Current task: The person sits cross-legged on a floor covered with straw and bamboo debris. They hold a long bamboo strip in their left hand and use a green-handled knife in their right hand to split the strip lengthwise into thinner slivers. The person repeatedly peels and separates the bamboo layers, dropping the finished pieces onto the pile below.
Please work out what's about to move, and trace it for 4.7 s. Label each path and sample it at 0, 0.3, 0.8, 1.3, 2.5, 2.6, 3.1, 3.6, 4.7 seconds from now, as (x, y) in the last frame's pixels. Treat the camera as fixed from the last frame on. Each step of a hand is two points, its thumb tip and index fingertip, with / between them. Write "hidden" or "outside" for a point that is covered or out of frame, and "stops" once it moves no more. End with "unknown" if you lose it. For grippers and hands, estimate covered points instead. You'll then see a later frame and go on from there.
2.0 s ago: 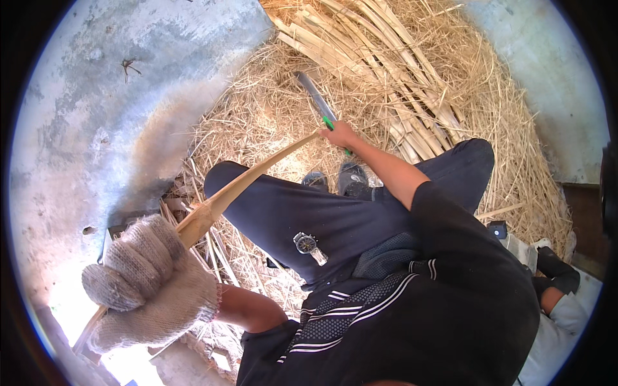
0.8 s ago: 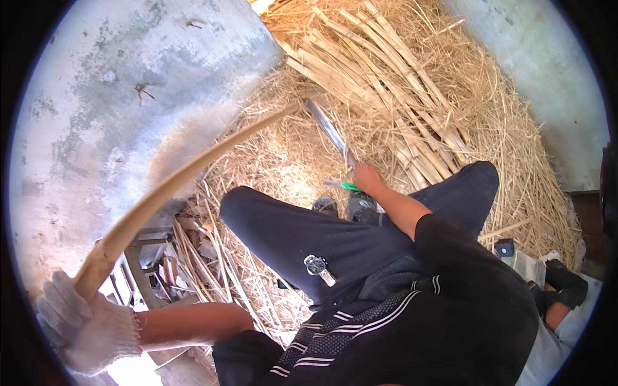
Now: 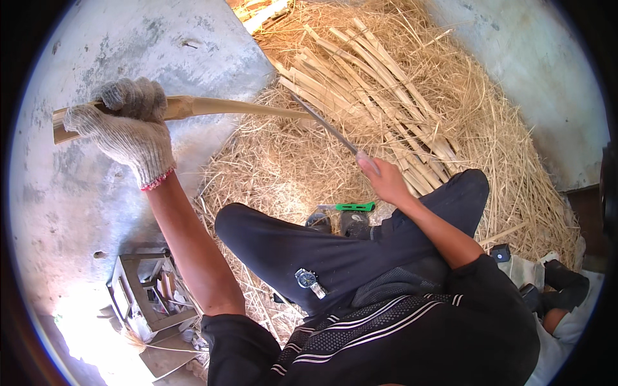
long bamboo strip: (217, 106) (215, 106) (216, 109) (226, 102) (248, 79) (242, 82) (221, 103) (212, 112) (221, 117)
long steel machete: (340, 137) (332, 139) (333, 135) (329, 133) (341, 132) (334, 132) (332, 139) (332, 138) (314, 130)
left hand: (63, 113)/(119, 115) (69, 114)/(114, 120) (68, 116)/(116, 123) (67, 90)/(127, 96) (64, 58)/(132, 71) (65, 56)/(125, 73) (52, 140)/(108, 120) (57, 159)/(106, 135) (79, 116)/(106, 115)
right hand: (360, 167)/(369, 174) (343, 155)/(353, 162) (343, 146)/(347, 163) (337, 145)/(348, 157) (340, 149)/(342, 156) (335, 152)/(340, 163) (328, 154)/(334, 161) (329, 155)/(337, 168) (305, 152)/(309, 156)

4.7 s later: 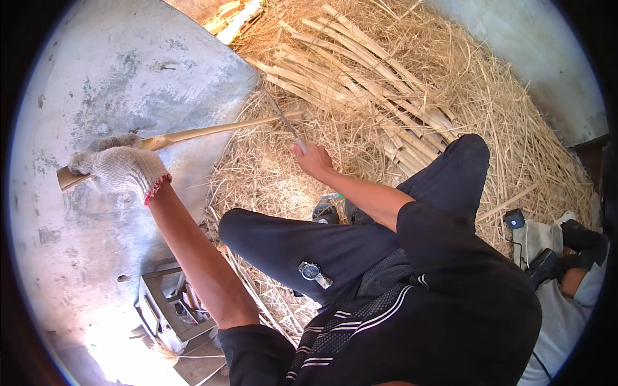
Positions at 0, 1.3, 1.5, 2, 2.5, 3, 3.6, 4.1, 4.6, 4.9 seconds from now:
long bamboo strip: (198, 132) (194, 139) (184, 152) (173, 198) (195, 222) (195, 222) (206, 214) (211, 220) (219, 211) (219, 216)
green utility knife: (339, 196) (339, 196) (324, 200) (216, 206) (238, 226) (213, 224) (224, 211) (236, 226) (249, 214) (245, 215)
long steel machete: (288, 125) (319, 141) (310, 150) stops
left hand: (75, 161)/(99, 154) (82, 225)/(121, 185) (90, 236)/(128, 195) (93, 302)/(122, 258) (139, 343)/(169, 282) (148, 324)/(173, 268) (148, 325)/(180, 272) (148, 327)/(183, 282) stops
right hand: (296, 146)/(302, 149) (346, 195)/(345, 188) (348, 189)/(347, 187) (315, 164)/(316, 162) (265, 221)/(269, 218) (268, 209)/(274, 202) (272, 199)/(277, 193) (253, 228)/(260, 218) (268, 213)/(275, 206) (267, 207)/(274, 198)

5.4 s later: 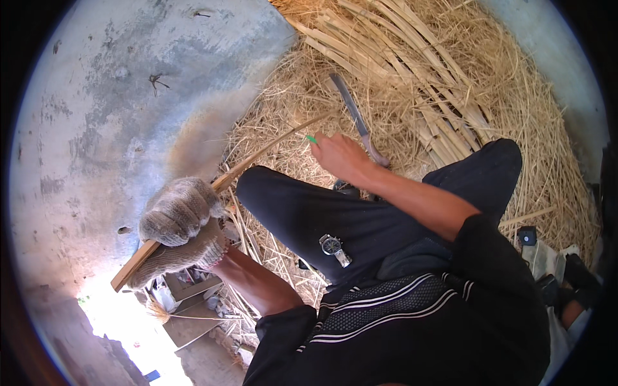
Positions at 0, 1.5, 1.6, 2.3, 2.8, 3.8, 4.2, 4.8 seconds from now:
long bamboo strip: (243, 166) (250, 199) (251, 199) (241, 201) (246, 203) (242, 183) (239, 184) (232, 180)
green utility knife: (312, 140) (289, 185) (288, 185) (293, 190) (278, 196) (326, 150) (356, 153) (333, 162)
left hand: (141, 292)/(189, 243) (167, 347)/(194, 289) (165, 346)/(193, 288) (153, 322)/(179, 271) (164, 340)/(199, 282) (131, 310)/(163, 250) (133, 307)/(166, 257) (119, 294)/(155, 245)
right hand: (308, 150)/(316, 149) (299, 195)/(308, 187) (298, 194)/(308, 186) (301, 201)/(310, 191) (289, 206)/(297, 195) (330, 153)/(330, 146) (364, 158)/(365, 154) (338, 171)/(343, 163)

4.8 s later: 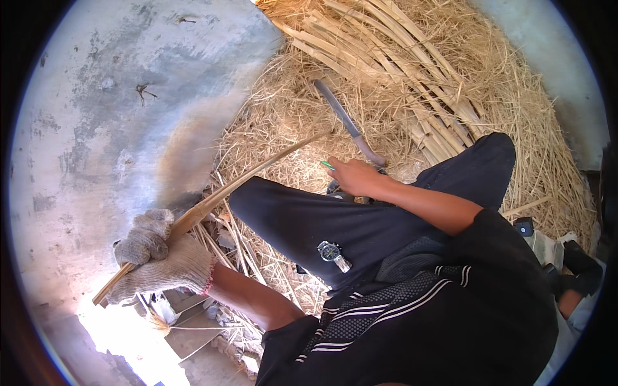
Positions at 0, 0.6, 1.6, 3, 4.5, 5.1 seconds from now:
long bamboo strip: (227, 190) (227, 190) (219, 205) (243, 201) (211, 203) (228, 183)
green utility knife: (327, 165) (323, 150) (307, 157) (288, 185) (261, 181) (313, 155)
left hand: (118, 316)/(151, 261) (122, 317)/(153, 265) (139, 327)/(161, 273) (158, 355)/(193, 282) (115, 303)/(141, 243) (105, 297)/(139, 230)
right hand: (333, 174)/(338, 166) (330, 159)/(336, 154) (316, 167)/(325, 165) (295, 202)/(307, 195) (274, 188)/(286, 182) (310, 165)/(318, 163)

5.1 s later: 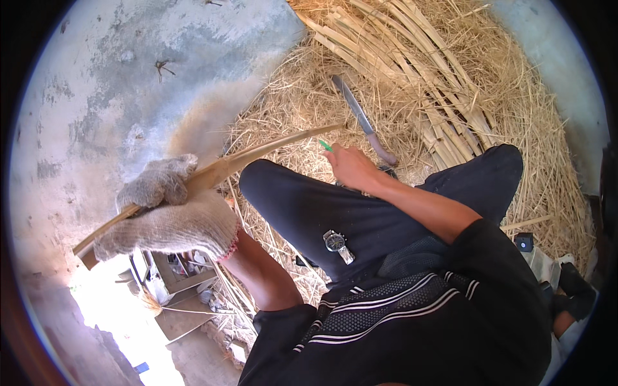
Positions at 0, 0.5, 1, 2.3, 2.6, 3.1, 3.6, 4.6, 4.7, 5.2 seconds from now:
long bamboo strip: (246, 156) (239, 161) (242, 158) (239, 160) (244, 160) (242, 156) (231, 160) (256, 152) (259, 154) (243, 170)
green utility knife: (325, 146) (308, 143) (284, 157) (298, 144) (319, 140) (310, 139) (316, 137) (344, 133) (345, 130) (308, 146)
left hand: (102, 262)/(147, 196) (99, 252)/(141, 198) (104, 263)/(144, 200) (94, 258)/(141, 204) (100, 262)/(142, 210) (105, 253)/(142, 204) (100, 260)/(143, 203) (116, 283)/(164, 212) (117, 281)/(169, 211) (124, 289)/(167, 240)
right hand: (321, 155)/(329, 154) (324, 147)/(331, 150) (302, 161)/(309, 163) (310, 150)/(317, 154) (322, 144)/(330, 149) (318, 143)/(325, 151) (319, 144)/(328, 147) (346, 139)/(354, 142) (350, 138)/(358, 140) (318, 154)/(323, 151)

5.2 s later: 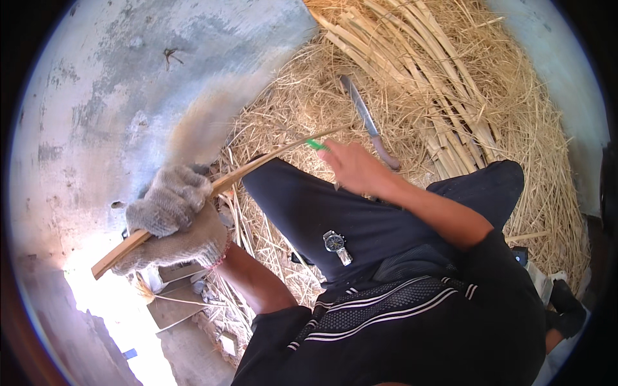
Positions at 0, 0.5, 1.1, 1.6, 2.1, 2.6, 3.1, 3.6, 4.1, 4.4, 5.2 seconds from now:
long bamboo strip: (251, 166) (257, 168) (259, 164) (257, 157) (248, 157) (250, 147) (246, 148) (230, 169) (245, 173) (248, 167) (266, 158)
green utility knife: (316, 145) (292, 169) (322, 148) (317, 141) (350, 142) (337, 132) (347, 129) (329, 134) (287, 166) (294, 153) (311, 138)
left hand: (122, 278)/(169, 231) (129, 288)/(184, 233) (130, 285)/(180, 227) (124, 278)/(179, 222) (110, 252)/(154, 205) (105, 258)/(156, 204) (105, 255)/(153, 206) (117, 261)/(159, 217) (122, 260)/(153, 201) (112, 245)/(155, 192) (115, 250)/(169, 190)
right hand: (325, 154)/(330, 151) (300, 183)/(310, 180) (324, 158)/(332, 159) (325, 148)/(331, 150) (354, 148)/(358, 150) (339, 138)/(346, 139) (357, 134)/(361, 131) (336, 146)/(337, 136) (297, 180)/(307, 173) (302, 169)/(311, 161) (322, 149)/(324, 140)

